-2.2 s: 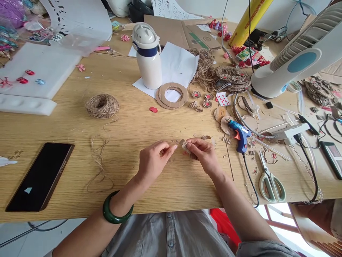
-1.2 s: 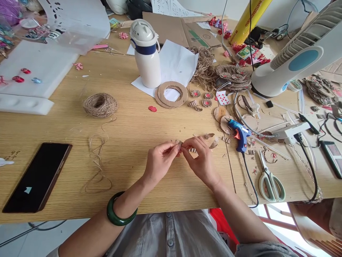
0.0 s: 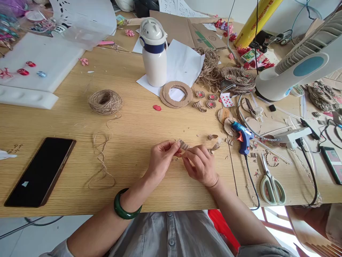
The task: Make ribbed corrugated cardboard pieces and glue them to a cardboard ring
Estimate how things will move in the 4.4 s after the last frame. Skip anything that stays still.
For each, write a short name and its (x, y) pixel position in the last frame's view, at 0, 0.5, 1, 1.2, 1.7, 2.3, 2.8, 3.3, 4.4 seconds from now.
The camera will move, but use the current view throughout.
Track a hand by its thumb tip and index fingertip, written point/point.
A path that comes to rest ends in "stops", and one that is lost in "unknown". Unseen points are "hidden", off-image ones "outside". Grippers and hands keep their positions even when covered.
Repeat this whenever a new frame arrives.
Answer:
ribbed corrugated cardboard strip: (184, 146) (190, 151) (180, 146) (182, 154) (197, 159) (201, 156) (181, 159) (174, 160) (174, 162)
scissors with pale handles: (270, 182) (270, 182) (270, 182) (270, 182) (270, 182) (270, 182) (272, 183) (236, 194) (210, 173)
left hand: (181, 142)/(180, 149) (180, 141)/(181, 147) (161, 132)/(161, 137) (163, 134)/(165, 138) (187, 152)/(184, 145) (192, 156)/(190, 149) (192, 153)/(189, 157) (188, 154)/(184, 158) (189, 156)/(185, 159)
right hand: (185, 157)/(181, 156) (193, 155)/(191, 144) (200, 158)/(196, 166) (202, 158)/(195, 159) (212, 161)/(207, 159) (275, 187)/(277, 185) (272, 192)/(273, 177) (238, 185)/(220, 181) (204, 167)/(206, 179)

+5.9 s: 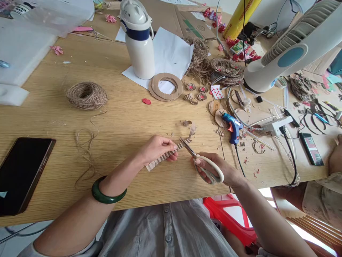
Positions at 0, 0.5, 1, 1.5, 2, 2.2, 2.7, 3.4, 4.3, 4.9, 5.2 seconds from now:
ribbed corrugated cardboard strip: (166, 155) (164, 153) (163, 151) (163, 152) (161, 145) (160, 139) (168, 137) (175, 123) (173, 128) (173, 128) (169, 127)
scissors with pale handles: (203, 162) (219, 162) (214, 167) (214, 167) (214, 167) (209, 157) (225, 152) stops
curled corrugated cardboard scrap: hidden (190, 133) (190, 129) (272, 155) (275, 159) stops
left hand: (180, 147)/(178, 152) (179, 143)/(176, 149) (177, 142)/(175, 145) (176, 141)/(174, 146) (171, 133)/(170, 138) (166, 128)/(167, 133) (175, 129)/(175, 135) (167, 125)/(167, 128) (169, 127)/(172, 131) (166, 125)/(168, 131) (168, 126)/(170, 132)
right hand: (194, 160)/(202, 170) (213, 166)/(212, 157) (188, 136)/(193, 135) (269, 149)/(275, 156) (199, 152)/(201, 146) (210, 159)/(209, 151) (187, 134)/(185, 134) (189, 119)/(186, 117) (174, 130)/(173, 126) (187, 129)/(184, 131) (171, 130)/(172, 130)

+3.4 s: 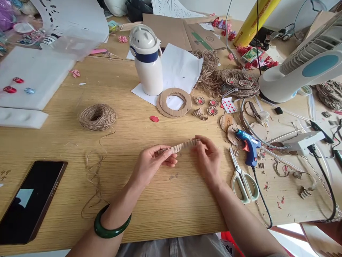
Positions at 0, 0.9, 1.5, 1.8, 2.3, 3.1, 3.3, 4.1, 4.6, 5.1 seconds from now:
ribbed corrugated cardboard strip: (183, 146) (180, 152) (181, 152) (176, 151) (178, 155) (174, 150) (174, 150) (174, 150) (170, 149) (175, 149)
left hand: (174, 150)/(174, 150) (176, 152)/(179, 155) (173, 149)/(175, 155) (175, 151)/(177, 156) (169, 148)/(170, 155) (173, 150)/(176, 155) (174, 151)/(176, 157) (174, 150)/(176, 157) (166, 144)/(169, 151) (174, 149)/(175, 154)
right hand: (198, 141)/(195, 137) (182, 154)/(181, 151) (196, 151)/(192, 156) (179, 155)/(180, 154) (191, 147)/(189, 141) (183, 152)/(182, 149) (182, 155)/(178, 152) (182, 156)/(180, 158) (192, 151)/(187, 155) (179, 155)/(181, 157)

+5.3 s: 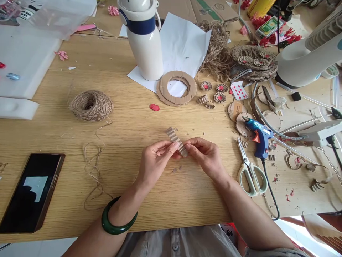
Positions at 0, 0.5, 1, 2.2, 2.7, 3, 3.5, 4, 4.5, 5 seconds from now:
ribbed corrugated cardboard strip: (177, 142) (176, 138) (175, 139) (171, 136) (171, 137) stops
left hand: (179, 143)/(181, 148) (179, 144)/(182, 151) (182, 147)/(182, 151) (180, 144)/(179, 154) (180, 145)/(180, 152) (180, 147)/(178, 154) (179, 148)/(175, 157) (178, 147)/(175, 156) (177, 143)/(177, 153) (178, 143)/(177, 157)
right hand: (186, 145)/(184, 147) (185, 146)/(185, 150) (185, 146)/(184, 148) (181, 150)/(183, 149) (180, 150)/(184, 149) (181, 151)/(184, 151) (179, 152)/(182, 152) (179, 151)/(182, 150) (186, 149)/(183, 145) (183, 151)/(178, 150)

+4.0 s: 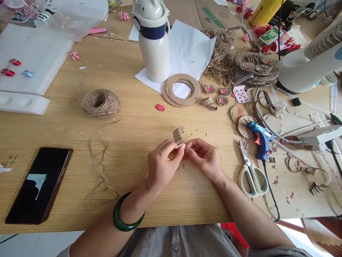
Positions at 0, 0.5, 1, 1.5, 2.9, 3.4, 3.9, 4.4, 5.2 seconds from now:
ribbed corrugated cardboard strip: (178, 137) (178, 138) (178, 137) (182, 136) (188, 147) (199, 140) (197, 137) (195, 147) (176, 147)
left hand: (182, 145)/(179, 154) (182, 142)/(182, 151) (183, 141)/(181, 155) (187, 147)/(187, 150) (186, 148)/(187, 152) (190, 148)/(189, 141) (180, 141)/(181, 139) (179, 140)/(183, 140) (163, 129)/(164, 132)
right hand: (184, 150)/(186, 149) (191, 148)/(188, 144) (188, 150)/(182, 149) (189, 147)/(189, 150) (189, 148)/(184, 138) (203, 135)/(193, 136) (208, 133)/(200, 134) (199, 138)/(195, 146) (183, 161)/(177, 165)

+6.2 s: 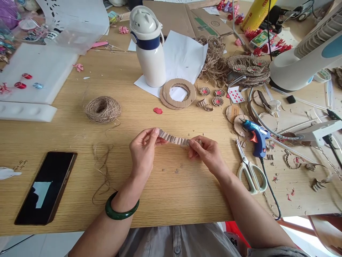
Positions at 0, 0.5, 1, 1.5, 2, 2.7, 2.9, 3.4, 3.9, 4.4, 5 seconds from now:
ribbed corrugated cardboard strip: (175, 139) (185, 140) (189, 144) (185, 139) (182, 139) (186, 138) (182, 138) (186, 137) (186, 140) (187, 135) (181, 137)
left hand: (159, 128)/(160, 132) (175, 137)/(174, 132) (183, 147)/(184, 145) (181, 143)/(181, 142) (182, 145)/(182, 144) (184, 145)/(184, 145) (184, 146)/(185, 145) (182, 143)/(182, 144) (183, 145)/(183, 146) (183, 146)/(185, 146) (183, 145)/(186, 144)
right hand: (189, 139)/(190, 148) (194, 135)/(196, 142) (193, 135)/(196, 140) (190, 145)/(189, 144) (184, 147)/(185, 146) (189, 142)/(188, 144) (186, 145)/(186, 147) (193, 140)/(191, 142) (190, 143)/(190, 148) (186, 145)/(190, 143) (187, 147)/(185, 143)

